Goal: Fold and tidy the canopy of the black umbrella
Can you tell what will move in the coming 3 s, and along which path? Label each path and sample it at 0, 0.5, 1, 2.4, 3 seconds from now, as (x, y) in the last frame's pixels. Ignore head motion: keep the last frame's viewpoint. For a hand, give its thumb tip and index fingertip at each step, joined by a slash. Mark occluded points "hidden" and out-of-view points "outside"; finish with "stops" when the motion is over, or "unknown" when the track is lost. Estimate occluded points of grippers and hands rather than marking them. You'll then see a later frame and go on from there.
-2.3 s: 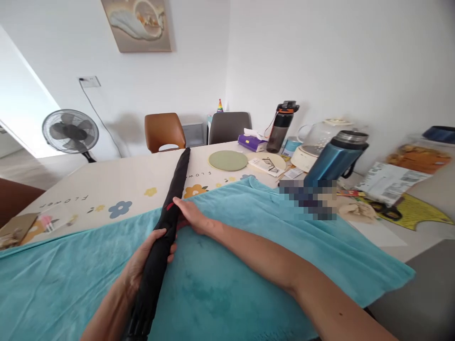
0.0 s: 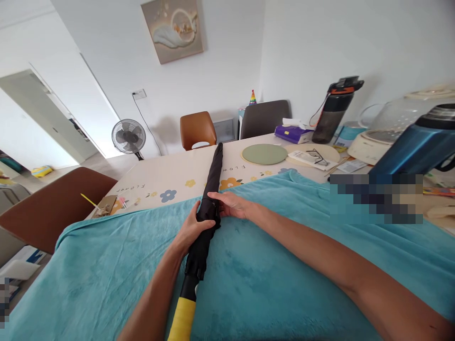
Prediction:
black umbrella with yellow handle: (207, 214) (212, 210) (203, 203) (236, 210) (193, 219)
left hand: (215, 220)/(201, 201) (206, 210)/(219, 224) (202, 215)/(198, 200) (221, 243)/(218, 265) (197, 240)/(210, 237)
right hand: (208, 195)/(209, 203) (215, 184)/(211, 189) (226, 186)/(224, 189) (223, 253)/(219, 261) (203, 289)/(192, 283)

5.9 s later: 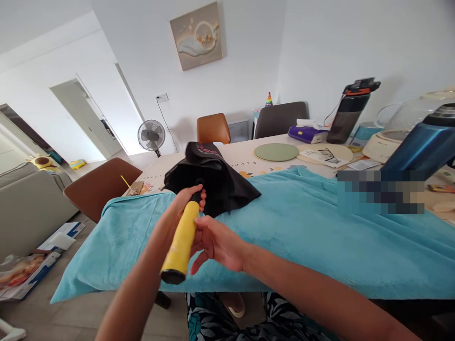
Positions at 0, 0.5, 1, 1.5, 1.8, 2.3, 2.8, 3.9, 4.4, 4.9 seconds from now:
black umbrella with yellow handle: (203, 187) (192, 184) (206, 190) (211, 190) (205, 187) (208, 190) (211, 187) (206, 189) (201, 186) (203, 187)
left hand: (200, 187)/(203, 192) (189, 199)/(182, 200) (196, 200)/(204, 205) (204, 204)/(213, 207) (190, 194)/(197, 189) (207, 203)/(214, 208) (210, 193)/(215, 198) (215, 202)/(217, 201) (204, 196)/(205, 196) (209, 197)/(211, 200)
right hand: (199, 221)/(189, 235) (198, 223)/(200, 213) (208, 218)/(203, 208) (214, 200)/(212, 199) (222, 186)/(224, 171) (227, 197)/(222, 182) (259, 197)/(252, 193) (219, 205)/(206, 192) (233, 172)/(229, 158) (226, 180)/(207, 169)

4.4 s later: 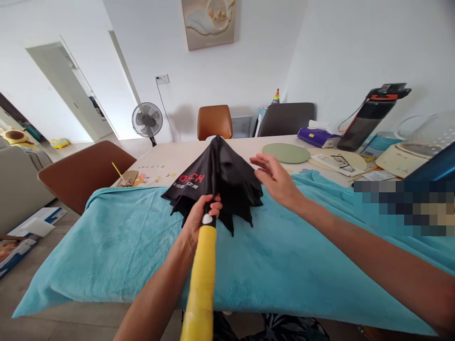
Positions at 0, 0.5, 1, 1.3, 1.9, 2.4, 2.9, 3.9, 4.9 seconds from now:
left hand: (217, 198)/(218, 197) (222, 198)/(224, 202) (220, 196)/(225, 201) (218, 196)/(222, 200) (227, 213)/(225, 209) (222, 206)/(218, 209) (216, 197)/(219, 198) (225, 213)/(222, 215) (228, 203)/(229, 203)
right hand: (257, 172)/(253, 154) (248, 182)/(228, 166) (232, 190)/(220, 179) (234, 198)/(220, 187) (228, 208)/(214, 196) (228, 203)/(209, 188) (237, 177)/(228, 165) (232, 204)/(218, 208) (247, 185)/(226, 173)

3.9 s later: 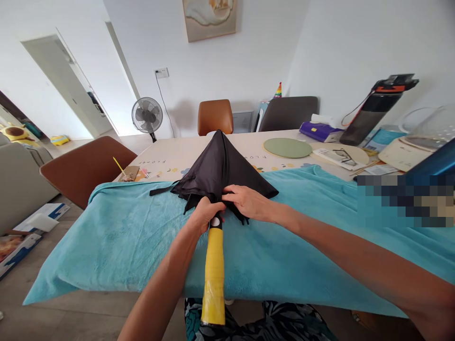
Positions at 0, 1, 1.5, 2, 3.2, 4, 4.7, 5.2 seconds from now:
black umbrella with yellow handle: (219, 183) (221, 183) (220, 182) (220, 180) (218, 182) (220, 177) (226, 177) (226, 176)
left hand: (227, 207)/(224, 208) (230, 197)/(230, 197) (230, 199)/(228, 201) (226, 196)/(226, 194) (225, 204)/(222, 204) (220, 194)/(216, 194) (239, 195)/(232, 200) (238, 191)/(235, 197)
right hand: (234, 198)/(220, 201) (249, 178)/(228, 166) (217, 171)/(215, 172) (268, 183)/(265, 181) (231, 191)/(216, 185) (270, 173)/(267, 167) (260, 177)/(251, 163) (242, 185)/(228, 183)

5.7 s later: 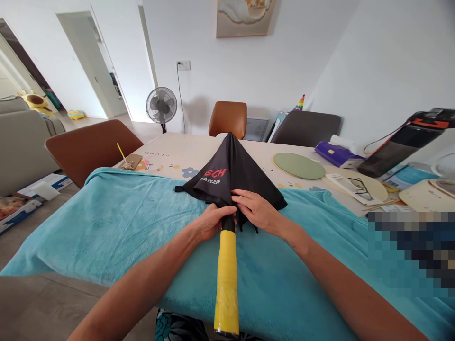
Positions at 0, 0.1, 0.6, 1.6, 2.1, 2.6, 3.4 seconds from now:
left hand: (238, 209)/(234, 211) (239, 213)/(235, 213) (228, 207)/(223, 208) (227, 203)/(226, 205) (231, 207)/(233, 207) (238, 216)/(232, 213) (232, 211)/(229, 211)
right hand: (240, 202)/(229, 199) (241, 203)/(228, 200) (250, 192)/(235, 187) (244, 194)/(231, 183) (234, 202)/(223, 197) (230, 193)/(231, 181) (298, 191)/(293, 186)

